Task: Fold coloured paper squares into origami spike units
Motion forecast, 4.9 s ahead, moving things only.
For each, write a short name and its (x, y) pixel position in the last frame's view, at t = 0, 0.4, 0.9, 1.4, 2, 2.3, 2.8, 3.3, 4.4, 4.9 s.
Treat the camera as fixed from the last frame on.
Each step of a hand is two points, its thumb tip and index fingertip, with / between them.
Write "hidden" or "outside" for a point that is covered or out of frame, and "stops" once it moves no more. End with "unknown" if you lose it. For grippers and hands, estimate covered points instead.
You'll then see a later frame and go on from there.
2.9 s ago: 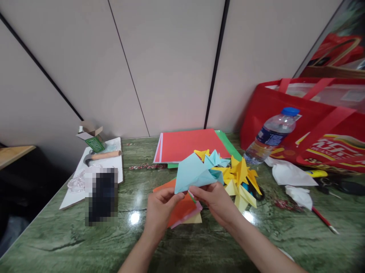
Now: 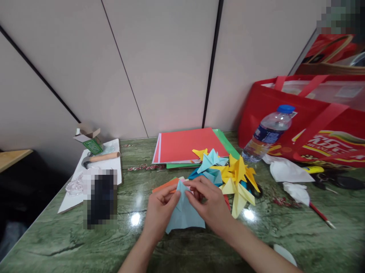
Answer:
left hand: (183, 193)/(183, 184) (181, 193)/(182, 183) (180, 192)/(181, 182) (179, 193)/(181, 184) (179, 192)/(182, 187) (180, 192)/(182, 184) (182, 195)/(181, 185) (184, 196)/(182, 185) (185, 196)/(176, 179) (191, 204)/(181, 180)
right hand: (189, 193)/(182, 186) (186, 196)/(175, 185) (184, 196)/(175, 185) (183, 196)/(175, 186) (180, 202)/(178, 193) (182, 201)/(178, 191) (185, 200)/(177, 194) (185, 200)/(175, 194) (184, 196)/(180, 192) (185, 194)/(185, 195)

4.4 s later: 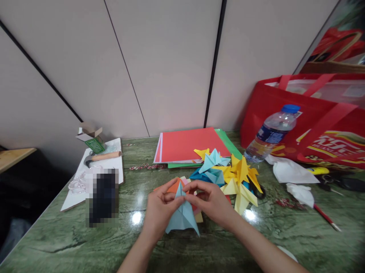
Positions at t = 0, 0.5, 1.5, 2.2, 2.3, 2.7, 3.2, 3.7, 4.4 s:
light blue folded origami paper: (182, 212) (187, 216) (187, 221) (187, 219) (187, 219) (187, 219) (188, 217) (188, 214) (190, 222)
left hand: (187, 196)/(178, 179) (193, 204)/(183, 180) (193, 202)/(181, 182) (195, 205)/(184, 209) (194, 206)/(185, 210) (196, 205)/(183, 210) (196, 205)/(183, 209) (195, 201)/(185, 207) (185, 190)/(174, 209)
right hand: (186, 196)/(182, 192) (187, 194)/(187, 194) (185, 197)/(188, 199) (186, 197)/(185, 194) (186, 199)/(185, 194) (185, 199)/(188, 196) (185, 192)/(188, 196) (185, 192)/(189, 198) (188, 201)/(191, 205)

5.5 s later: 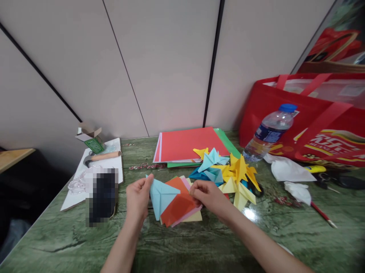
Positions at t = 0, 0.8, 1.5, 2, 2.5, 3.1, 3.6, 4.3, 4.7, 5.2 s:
light blue folded origami paper: (161, 196) (190, 223) (186, 213) (184, 207) (183, 200) (183, 200) (183, 200) (184, 202) (186, 208) (186, 206)
left hand: (156, 176)/(155, 188) (195, 205)/(186, 216) (191, 196)/(188, 209) (185, 191)/(178, 196) (182, 194)/(177, 198) (182, 193)/(177, 198) (181, 191)/(177, 186) (183, 191)/(180, 188) (187, 193)/(187, 205) (188, 196)/(184, 204)
right hand: (191, 193)/(193, 196) (184, 197)/(183, 196) (186, 189)/(189, 191) (185, 191)/(186, 188) (185, 194)/(186, 193) (184, 193)/(188, 191) (185, 193)/(188, 197) (186, 194)/(194, 192) (188, 195)/(181, 188) (186, 195)/(181, 187)

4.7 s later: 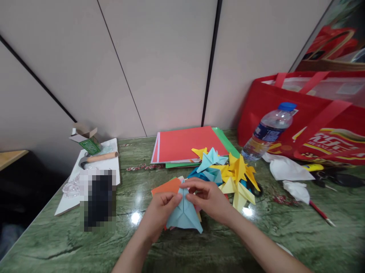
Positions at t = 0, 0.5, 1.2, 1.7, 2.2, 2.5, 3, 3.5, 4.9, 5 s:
light blue folded origami paper: (184, 212) (184, 210) (181, 205) (180, 204) (179, 200) (180, 199) (182, 190) stops
left hand: (185, 196)/(185, 208) (186, 199)/(183, 207) (185, 198)/(181, 201) (184, 201)/(181, 199) (186, 201)/(182, 202) (190, 204)/(183, 205) (187, 205)/(186, 190) (186, 199)/(185, 196) (186, 196)/(186, 195) (184, 196)/(187, 193)
right hand: (187, 197)/(179, 191) (185, 198)/(180, 189) (187, 204)/(183, 195) (188, 204)/(186, 200) (187, 204)/(187, 199) (185, 205)/(191, 194) (187, 195)/(187, 194) (189, 196)/(184, 198) (190, 194)/(184, 186) (191, 193)/(185, 185)

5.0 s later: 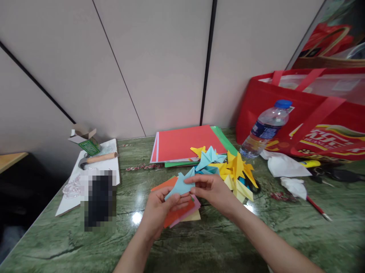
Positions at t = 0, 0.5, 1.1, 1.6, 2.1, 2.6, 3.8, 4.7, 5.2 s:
light blue folded origami paper: (181, 186) (182, 181) (185, 194) (178, 196) (180, 198) (178, 198) (181, 193) (184, 209) (188, 212)
left hand: (183, 194)/(185, 191) (179, 192)/(184, 183) (184, 195)/(185, 183) (181, 191)/(184, 184) (178, 190)/(182, 185) (176, 190)/(179, 183) (180, 193)/(184, 194) (161, 179)/(180, 190) (184, 199)/(182, 198)
right hand: (190, 191)/(184, 183) (194, 179)/(189, 176) (188, 198)/(185, 188) (185, 201)/(184, 191) (191, 189)/(186, 192) (196, 200)/(180, 191) (186, 194)/(176, 177) (187, 194)/(182, 191) (186, 192)/(186, 194)

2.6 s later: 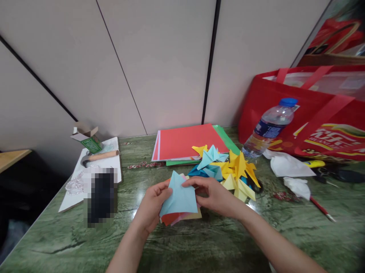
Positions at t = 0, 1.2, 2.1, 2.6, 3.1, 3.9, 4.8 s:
light blue folded origami paper: (179, 196) (183, 192) (185, 207) (190, 210) (190, 211) (189, 209) (180, 187)
left hand: (178, 188)/(180, 182) (182, 192)/(186, 193) (163, 177)/(181, 188) (186, 197)/(184, 197) (185, 196)/(184, 197) (179, 191)/(181, 191) (177, 193)/(186, 192)
right hand: (197, 199)/(182, 189) (187, 193)/(178, 175) (189, 193)/(184, 189) (187, 191)/(188, 193) (186, 191)/(188, 193) (188, 200)/(183, 189) (185, 191)/(183, 184)

